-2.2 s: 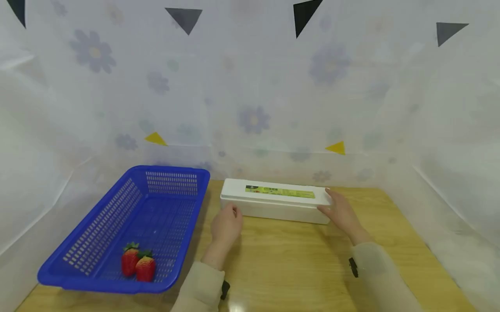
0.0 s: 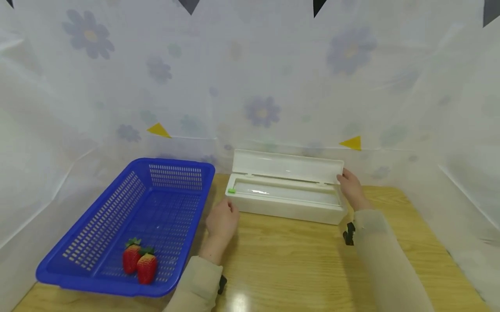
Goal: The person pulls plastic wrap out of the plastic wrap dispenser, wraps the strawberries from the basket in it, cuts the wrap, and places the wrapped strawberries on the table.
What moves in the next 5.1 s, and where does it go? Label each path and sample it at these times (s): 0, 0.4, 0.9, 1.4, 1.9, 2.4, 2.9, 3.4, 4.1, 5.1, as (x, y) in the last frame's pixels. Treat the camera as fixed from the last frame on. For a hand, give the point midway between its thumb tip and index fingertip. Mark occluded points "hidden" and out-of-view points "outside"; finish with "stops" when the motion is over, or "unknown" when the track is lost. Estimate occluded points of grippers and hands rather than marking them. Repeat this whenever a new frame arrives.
clear plastic wrap sheet: (285, 192) (285, 192) (285, 192) (285, 192) (286, 192) (286, 189) (286, 187) (286, 184) (287, 181) (289, 174)
left hand: (235, 207) (232, 204) (231, 195) (241, 189) (242, 186) (243, 179) (244, 173) (242, 168) (239, 160) (237, 147)
right hand: (341, 170) (339, 181) (334, 191) (335, 198) (336, 192) (336, 188) (337, 183) (339, 177) (345, 170) (358, 158)

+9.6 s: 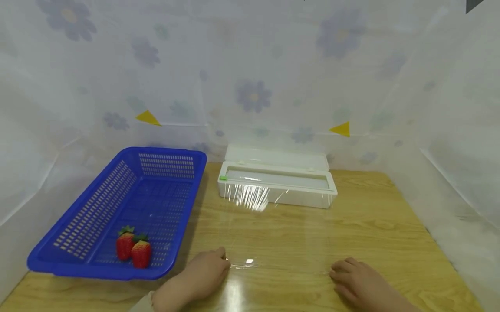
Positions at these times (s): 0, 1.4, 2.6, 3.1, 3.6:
left hand: (228, 272) (203, 264) unknown

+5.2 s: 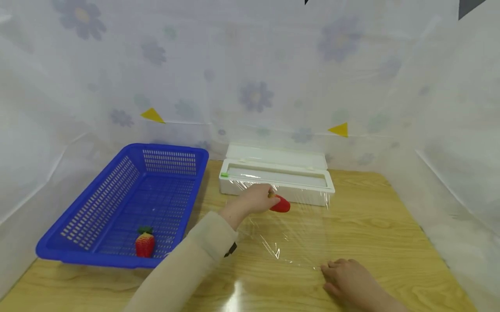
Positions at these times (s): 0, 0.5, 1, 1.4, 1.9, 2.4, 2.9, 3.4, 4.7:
clear plastic wrap sheet: (277, 223) (277, 223) (278, 227) (278, 221) (277, 219) (278, 217) (275, 216) (275, 215) (277, 210)
red strawberry: (280, 204) (275, 214) (274, 218) (271, 224) (271, 227) (274, 227) (271, 222) stops
left hand: (279, 201) (275, 211) (272, 215) (270, 221) (269, 222) (274, 224) (264, 247) (256, 244) (250, 223)
right hand: (325, 279) (325, 279) (325, 278) (324, 277) (325, 270) (323, 261) (325, 256) (326, 251) (323, 237)

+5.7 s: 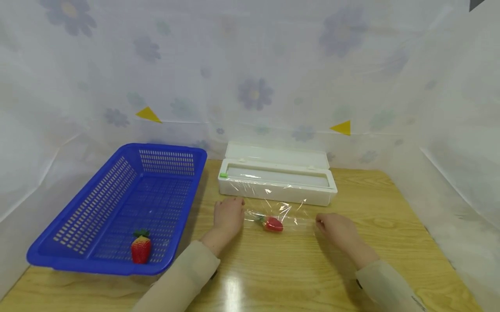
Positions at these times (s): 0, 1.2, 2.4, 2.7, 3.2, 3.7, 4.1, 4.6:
clear plastic wrap sheet: (277, 209) (277, 209) (276, 208) (275, 207) (275, 204) (275, 202) (275, 199) (275, 198)
red strawberry: (271, 224) (271, 224) (269, 223) (266, 220) (269, 216) (270, 212) (268, 207) (272, 204)
left hand: (245, 207) (237, 218) (257, 224) (255, 223) (250, 218) (252, 208) (250, 200) (252, 199)
right hand: (321, 226) (315, 231) (298, 234) (297, 228) (303, 219) (303, 213) (300, 210) (296, 210)

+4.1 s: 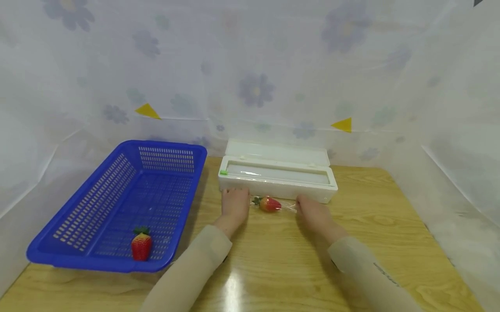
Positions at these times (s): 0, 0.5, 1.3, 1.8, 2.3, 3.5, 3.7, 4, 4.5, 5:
left hand: (251, 197) (253, 196) (265, 211) (265, 202) (263, 204) (254, 194) (251, 194) (246, 196) (263, 194) (266, 196)
right hand: (301, 207) (297, 208) (295, 206) (298, 207) (303, 205) (276, 202) (277, 202) (278, 201) (277, 202) (301, 201)

